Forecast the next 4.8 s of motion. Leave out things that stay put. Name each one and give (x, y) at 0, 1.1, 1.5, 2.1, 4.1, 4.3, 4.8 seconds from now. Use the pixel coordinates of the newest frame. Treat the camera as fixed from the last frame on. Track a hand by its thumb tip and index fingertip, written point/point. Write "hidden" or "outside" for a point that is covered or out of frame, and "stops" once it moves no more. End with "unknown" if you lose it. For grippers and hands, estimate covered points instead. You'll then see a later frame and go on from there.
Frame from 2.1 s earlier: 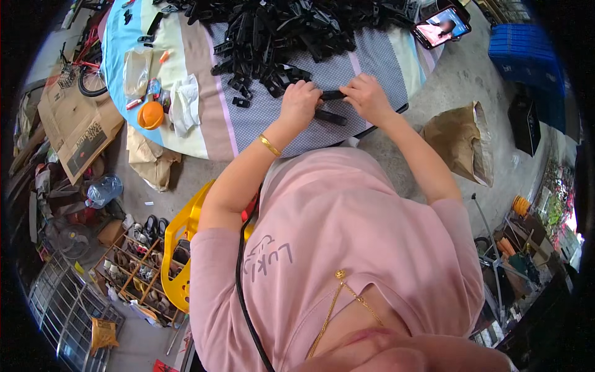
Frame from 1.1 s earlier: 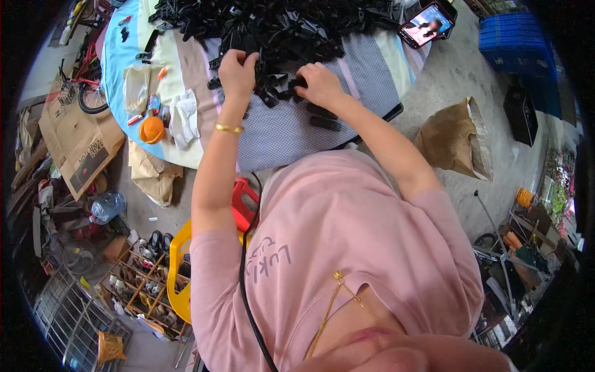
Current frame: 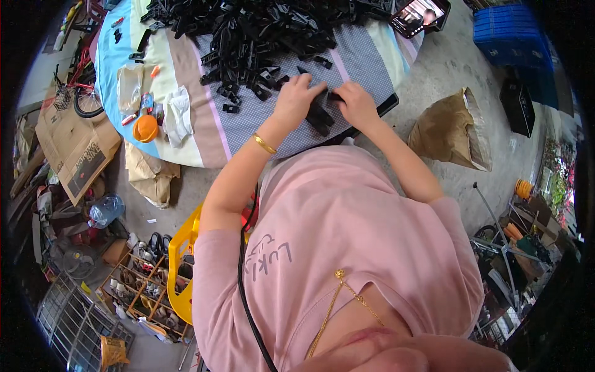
long black plastic clip: (317, 93) (325, 83) (321, 83) (335, 102) stops
long black plastic clip: hidden hidden hidden (225, 40) (325, 90) stops
long black plastic clip: hidden hidden hidden hidden (254, 53) (290, 56) (318, 69)
small black plastic buckle: (335, 97) (340, 86) hidden hidden hidden hidden hidden
small black plastic buckle: hidden hidden hidden hidden (303, 63) (324, 70) (343, 76)
left hand: (310, 95)/(322, 86) (315, 95)/(315, 87) (315, 95)/(316, 88) (231, 47)/(219, 37) (258, 58)/(247, 55) (285, 64)/(281, 57) (314, 69)/(310, 64)
right hand: (338, 102)/(335, 94) (344, 93)/(341, 82) (333, 94)/(327, 85) (318, 66)/(321, 53) (307, 70)/(303, 57) (325, 74)/(323, 63) (343, 83)/(344, 72)

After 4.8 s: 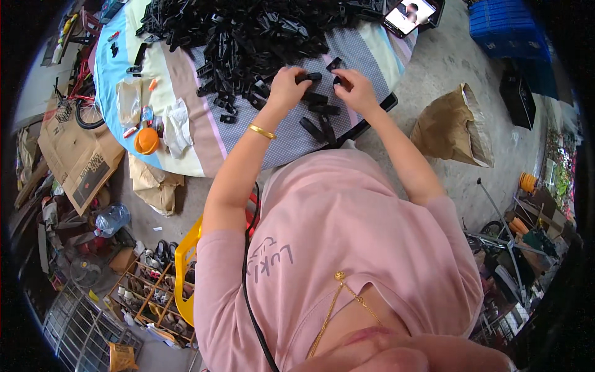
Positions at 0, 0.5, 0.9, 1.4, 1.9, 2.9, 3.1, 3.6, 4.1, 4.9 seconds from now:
long black plastic clip: (313, 130) (313, 130) (313, 130) (313, 130) (313, 130) (313, 130) (313, 130) (313, 130) (321, 141) hidden
long black plastic clip: (310, 77) (314, 83) (320, 85) (320, 90) (320, 105) (320, 105) (320, 105) (320, 105) hidden hidden
long black plastic clip: hidden hidden hidden hidden (304, 73) (325, 82) (329, 83) (325, 81) (327, 97) hidden
small black plastic buckle: (334, 64) (334, 64) (334, 64) (334, 64) (324, 71) (340, 79) (341, 84) hidden hidden hidden
left hand: (308, 75)/(304, 70) (309, 78)/(312, 67) (314, 91)/(310, 82) (310, 88)/(308, 79) (291, 73)/(294, 65) (317, 83)/(317, 75) (319, 85)/(318, 78) (313, 86)/(315, 79) (283, 102)/(282, 89) (299, 78)/(272, 61)
right hand: (338, 88)/(338, 77) (347, 95)/(348, 85) (338, 91)/(335, 83) (331, 91)/(329, 84) (333, 78)/(327, 64) (344, 85)/(340, 75) (346, 90)/(342, 82) (326, 91)/(325, 79) (319, 128)/(322, 106) (341, 88)/(345, 70)

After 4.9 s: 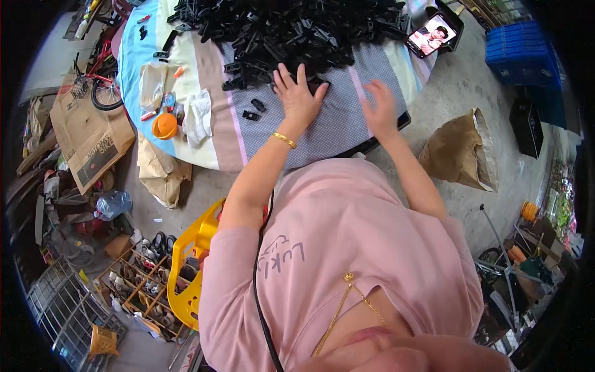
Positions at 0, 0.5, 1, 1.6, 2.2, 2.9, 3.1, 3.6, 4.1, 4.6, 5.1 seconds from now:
long black plastic clip: hidden hidden (238, 63) (316, 113) (313, 118) (322, 120) (319, 121) (327, 129) stops
long black plastic clip: hidden hidden hidden (212, 89) (212, 89) (212, 89) (212, 89) (215, 87) (297, 108) (300, 118) (331, 114)
small black plastic buckle: hidden (331, 95) (341, 98) (341, 100) (343, 108) (332, 117) hidden hidden hidden hidden hidden
small black plastic buckle: hidden hidden hidden hidden hidden hidden hidden (321, 88) (328, 98) (355, 113) (350, 114)
left hand: (325, 85)/(301, 66) (238, 75)/(228, 69) (241, 68)/(234, 57) (312, 110)/(305, 94) (327, 131)/(316, 118) (313, 126)/(311, 119) (315, 126)/(312, 118) (210, 89)/(207, 82) (301, 116)/(293, 99) (292, 121)/(304, 110) (324, 116)/(328, 109)
right hand: (364, 100)/(369, 83) (327, 100)/(328, 87) (337, 102)/(344, 89) (337, 106)/(339, 93) (345, 114)/(344, 104) (339, 123)/(334, 114) (329, 125)/(324, 117) (326, 96)/(324, 83) (326, 104)/(330, 98) (352, 114)/(356, 107) (350, 120)/(350, 108)

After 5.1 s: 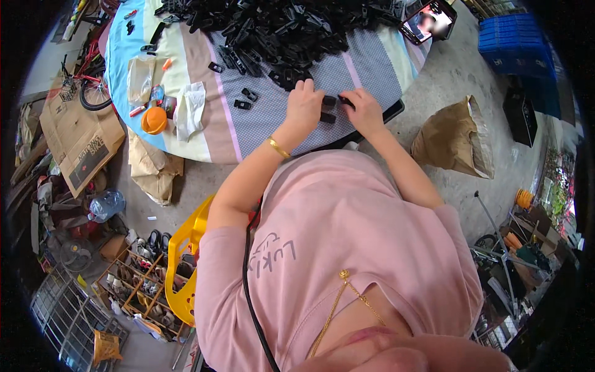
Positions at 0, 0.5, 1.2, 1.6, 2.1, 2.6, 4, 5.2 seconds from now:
long black plastic clip: (325, 100) (330, 98) (323, 105) (333, 118) stops
long black plastic clip: hidden hidden hidden hidden hidden (245, 58) (336, 89) (342, 104)
small black plastic buckle: hidden hidden hidden (310, 76) (317, 81) (330, 87) (356, 103) hidden
small black plastic buckle: (216, 67) (216, 67) (216, 67) (213, 69) (312, 93) (312, 93) hidden hidden
left hand: (317, 103)/(321, 96) (317, 104)/(319, 95) (314, 101)/(314, 92) (221, 68)/(210, 65) (268, 57)/(259, 42) (260, 68)/(239, 58) (330, 100)/(329, 89) (318, 91)/(314, 82)
right hand: (344, 106)/(344, 95) (343, 104)/(343, 97) (334, 112)/(337, 104) (310, 85)/(310, 73) (325, 88)/(321, 78) (336, 92)/(335, 89) (357, 109)/(357, 98) (349, 110)/(349, 102)

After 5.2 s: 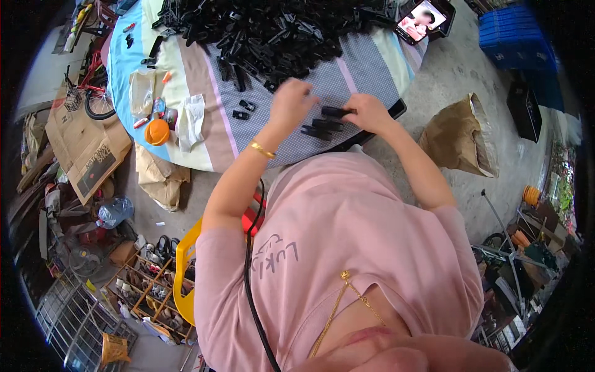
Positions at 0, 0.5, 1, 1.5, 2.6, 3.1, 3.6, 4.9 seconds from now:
long black plastic clip: (239, 78) (237, 78) (329, 98) (328, 95) (333, 107) stops
long black plastic clip: hidden hidden hidden hidden hidden (237, 75) (316, 87) (326, 105)
small black plastic buckle: hidden (306, 88) (349, 93) (354, 107) hidden hidden hidden hidden
small black plastic buckle: hidden hidden hidden hidden hidden (310, 76) (334, 84) hidden
left hand: (314, 98)/(309, 89) (244, 84)/(234, 82) (327, 114)/(327, 107) (320, 93)/(327, 84) (258, 71)/(251, 64) (249, 81)/(244, 74) (309, 98)/(306, 87) (251, 52)/(238, 44)
right hand: (347, 115)/(346, 107) (308, 94)/(305, 84) (347, 96)/(349, 89) (350, 113)/(353, 104) (340, 105)/(338, 96) (317, 82)/(314, 75) (331, 89)/(332, 80) (322, 98)/(318, 87)

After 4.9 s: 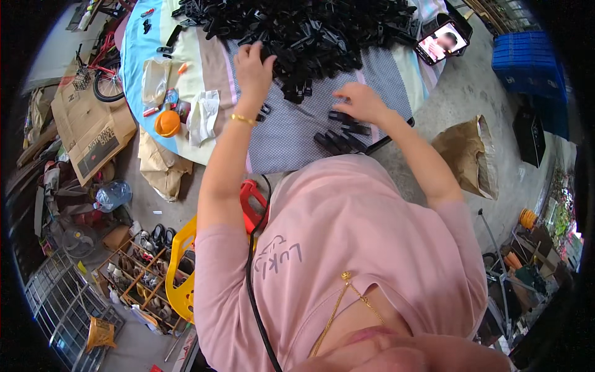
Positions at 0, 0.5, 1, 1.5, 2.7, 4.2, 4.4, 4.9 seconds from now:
long black plastic clip: hidden (271, 69) (329, 101) (330, 101) (334, 116) stops
long black plastic clip: hidden hidden hidden hidden (279, 76) (337, 98) (334, 100) (345, 111)
small black plastic buckle: hidden (325, 73) (345, 92) (342, 100) hidden hidden hidden hidden
left hand: (273, 54)/(261, 44) (277, 71)/(266, 59) (323, 110)/(322, 98) (322, 110)/(318, 100) (287, 80)/(277, 70) (325, 106)/(323, 100) (327, 106)/(325, 101) (272, 69)/(259, 63)
right hand: (337, 108)/(335, 97) (327, 78)/(329, 75) (350, 93)/(350, 87) (345, 107)/(343, 96) (336, 100)/(338, 91) (351, 100)/(349, 92) (345, 103)/(342, 95) (351, 104)/(350, 95)

